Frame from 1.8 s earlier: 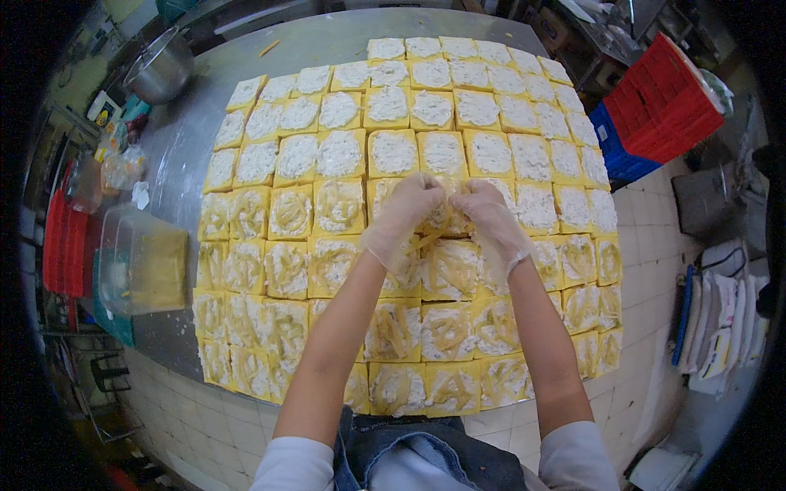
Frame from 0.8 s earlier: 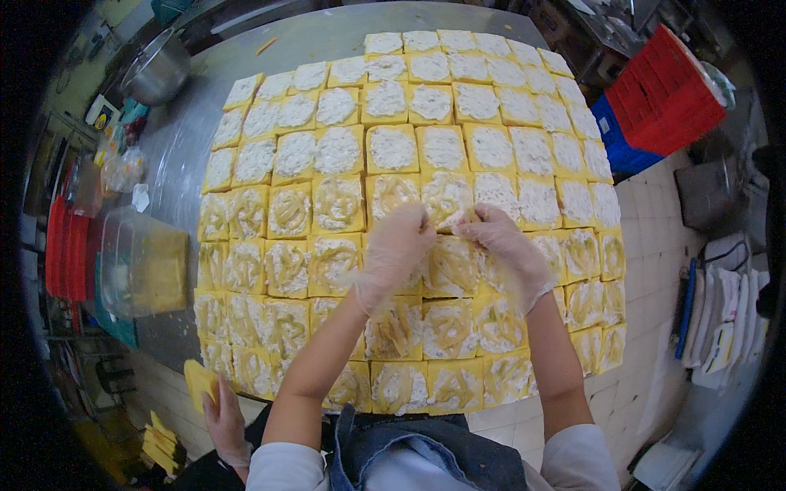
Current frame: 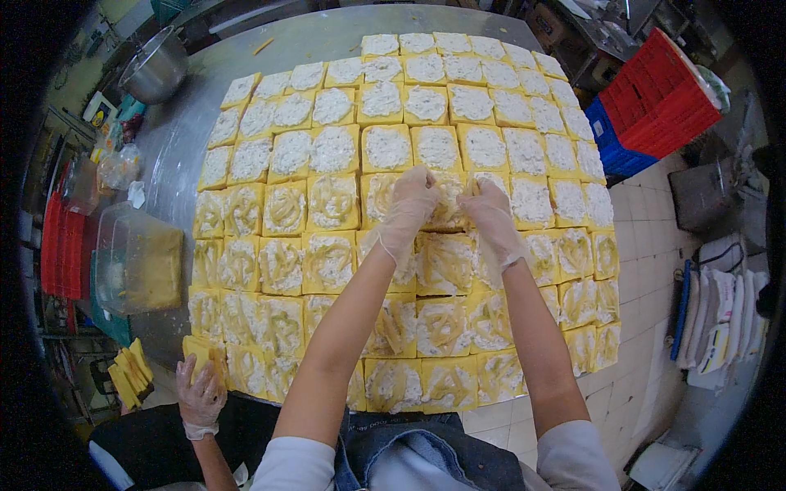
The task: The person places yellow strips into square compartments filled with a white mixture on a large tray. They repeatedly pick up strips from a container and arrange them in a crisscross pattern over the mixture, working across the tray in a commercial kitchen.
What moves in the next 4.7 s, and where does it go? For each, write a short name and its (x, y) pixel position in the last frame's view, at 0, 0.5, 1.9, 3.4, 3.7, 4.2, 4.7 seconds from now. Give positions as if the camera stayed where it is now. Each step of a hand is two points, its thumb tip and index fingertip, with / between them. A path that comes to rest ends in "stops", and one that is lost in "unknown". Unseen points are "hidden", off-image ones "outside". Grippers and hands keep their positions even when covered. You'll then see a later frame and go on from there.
handful of yellow strips: (440, 196) (440, 193) (476, 190) (487, 193) hidden hidden hidden
left hand: (435, 187)/(429, 184) (440, 187)/(437, 182) (472, 185)/(461, 185) (479, 191)/(476, 187) (473, 180)/(469, 179) (232, 278)/(232, 263) (253, 353)/(245, 327)
right hand: (460, 195)/(468, 195) (482, 194)/(482, 198) (495, 191)/(497, 185) (494, 186)/(501, 188) (507, 176)/(506, 174) (304, 202)/(299, 199) (136, 259)/(149, 255)

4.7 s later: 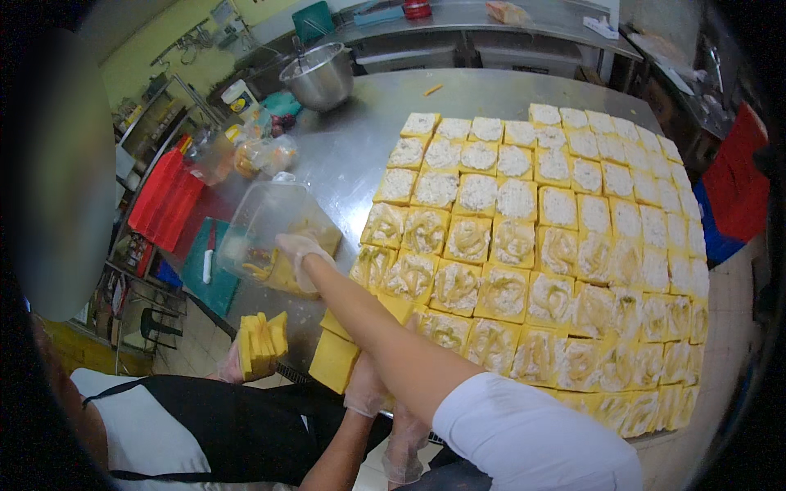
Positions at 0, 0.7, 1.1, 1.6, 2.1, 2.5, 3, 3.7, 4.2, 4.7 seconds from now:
clear plastic container: (278, 233) (269, 125) hidden hidden hidden (743, 367) (748, 249) (676, 104) (630, 96) (647, 96)
handful of yellow strips: hidden hidden hidden hidden hidden hidden hidden (663, 90) (625, 75) (626, 64)
left hand: (410, 357)/(407, 332) (398, 370)/(403, 358) (643, 463)/(649, 436) unknown
right hand: (277, 240)/(289, 242) (292, 134)/(287, 135) unknown

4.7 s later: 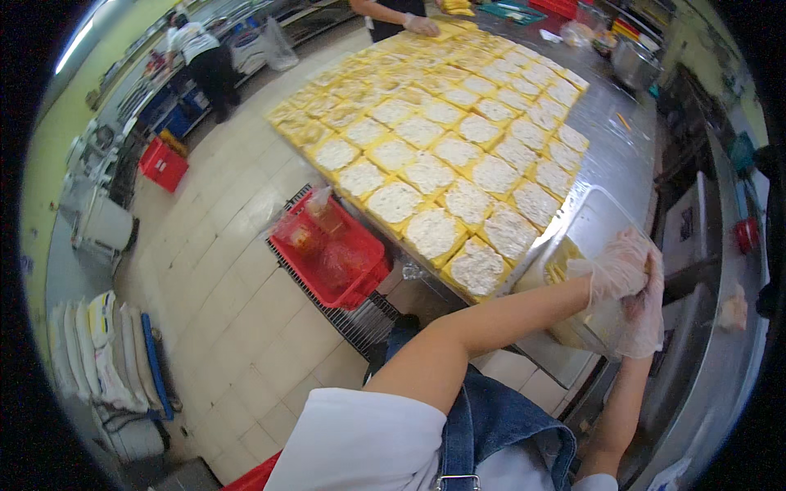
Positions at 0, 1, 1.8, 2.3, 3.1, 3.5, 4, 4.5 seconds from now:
handful of yellow strips: (646, 261) (647, 252) (354, 132) (354, 127) (348, 132) (346, 131) (356, 129) (434, 102)
left hand: (640, 264)/(640, 252) (645, 232)/(639, 233) (339, 144)/(338, 145) (339, 148)/(335, 149) (342, 135)/(345, 136) (337, 148)/(337, 148) (335, 161)/(329, 153) (386, 128)/(392, 127)
right hand: (655, 248)/(634, 236) (645, 241)/(641, 239) (344, 140)/(350, 137) (345, 134)/(352, 137) (329, 128)/(337, 125) (334, 141)/(344, 134) (344, 134)/(356, 139) (448, 87)/(435, 95)

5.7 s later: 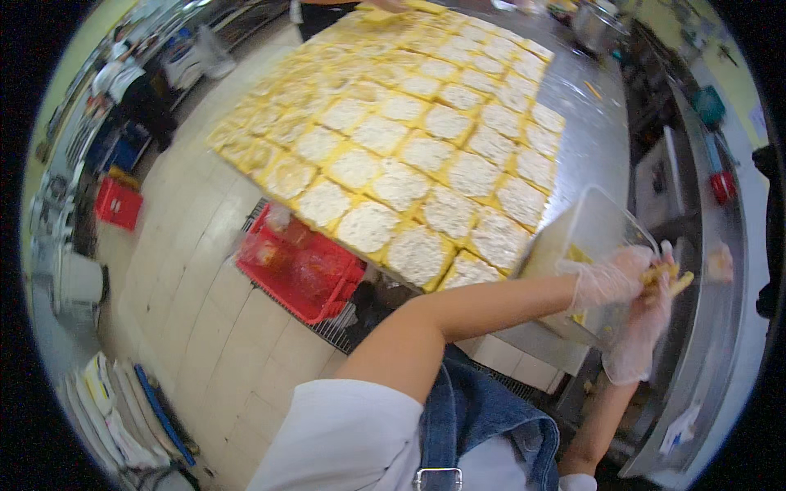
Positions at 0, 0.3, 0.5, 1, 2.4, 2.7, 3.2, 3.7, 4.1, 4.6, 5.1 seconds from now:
handful of yellow strips: (666, 277) (667, 273) (680, 248) (350, 127) (355, 130) (364, 134) (355, 136) (339, 129) (349, 138) (337, 142) (336, 120)
left hand: (650, 281)/(649, 269) (649, 276)/(647, 269) (656, 249)/(654, 246) (347, 139)/(351, 143) (295, 150)/(296, 145) (322, 146)/(322, 142) (331, 141)/(336, 139) (329, 136)/(329, 133) (326, 138)/(327, 134) (317, 139)/(320, 139) (322, 132)/(324, 136)
right hand: (666, 272)/(666, 250) (661, 273)/(656, 262) (669, 248)/(669, 237) (350, 125)/(351, 129) (349, 124)/(353, 131) (356, 131)/(361, 136) (345, 137)/(351, 141) (321, 122)/(333, 122) (332, 139)/(349, 130) (336, 136)/(336, 137) (321, 119)/(332, 118)

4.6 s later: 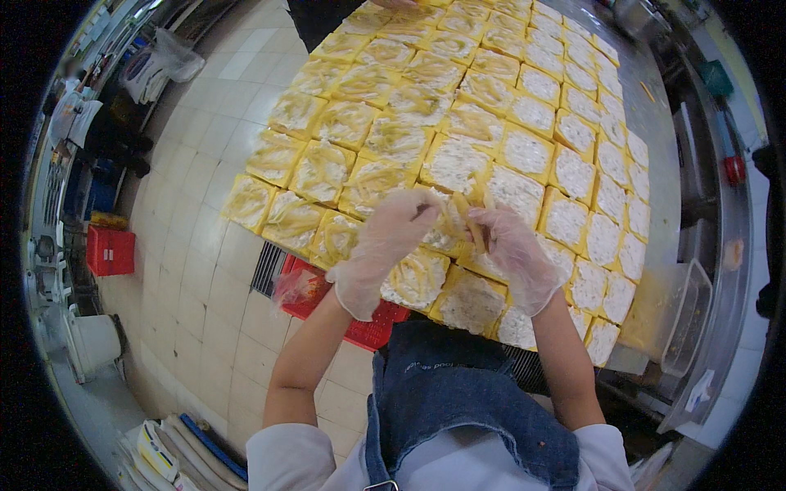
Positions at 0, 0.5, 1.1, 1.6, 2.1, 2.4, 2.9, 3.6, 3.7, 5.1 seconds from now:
handful of yellow strips: (470, 218) (466, 186) (465, 191) (489, 204) (493, 266) (481, 276) (497, 280) (496, 270) (492, 269) (457, 158)
left hand: (437, 212)/(434, 205) (443, 201)/(437, 201) (425, 219)/(413, 209) (480, 218)/(472, 206) (463, 305)/(451, 298) (456, 309)/(439, 298) (485, 299)/(469, 289) (464, 296)/(453, 292) (464, 298)/(453, 293) (436, 151)/(425, 151)
right hand: (471, 212)/(462, 207) (458, 197)/(456, 181) (458, 201)/(458, 186) (486, 217)/(483, 191) (481, 288)/(487, 266) (479, 292)/(485, 271) (495, 290)/(485, 285) (488, 288)/(489, 274) (487, 290)/(491, 277) (460, 157)/(467, 155)

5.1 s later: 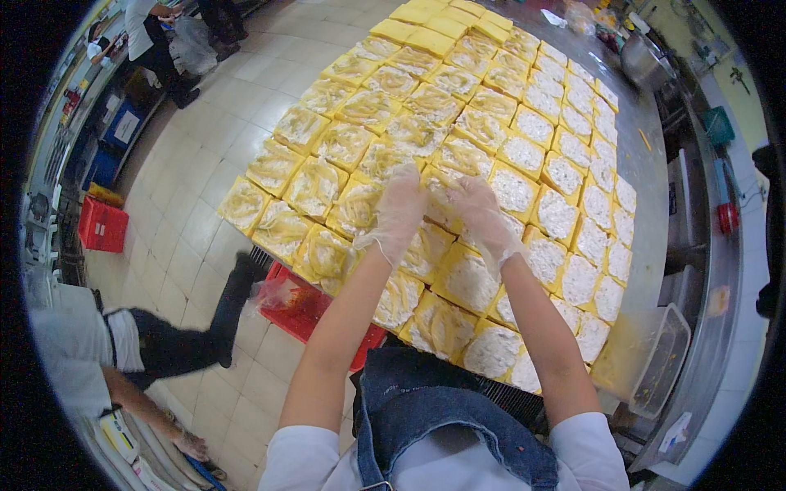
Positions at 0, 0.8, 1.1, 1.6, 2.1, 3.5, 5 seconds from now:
handful of yellow strips: (445, 190) (468, 180) (461, 188) hidden hidden hidden hidden
left hand: (425, 181)/(415, 180) (464, 167)/(463, 165) (460, 179)/(459, 182) (435, 194)/(426, 188) (440, 198)/(426, 180) (546, 300)/(534, 275) (669, 351)/(678, 327)
right hand: (447, 189)/(455, 188) (465, 175)/(469, 176) (459, 186)/(460, 184) (466, 194)/(468, 201) (471, 194)/(473, 191) (583, 340)/(578, 331) (680, 343)/(693, 317)

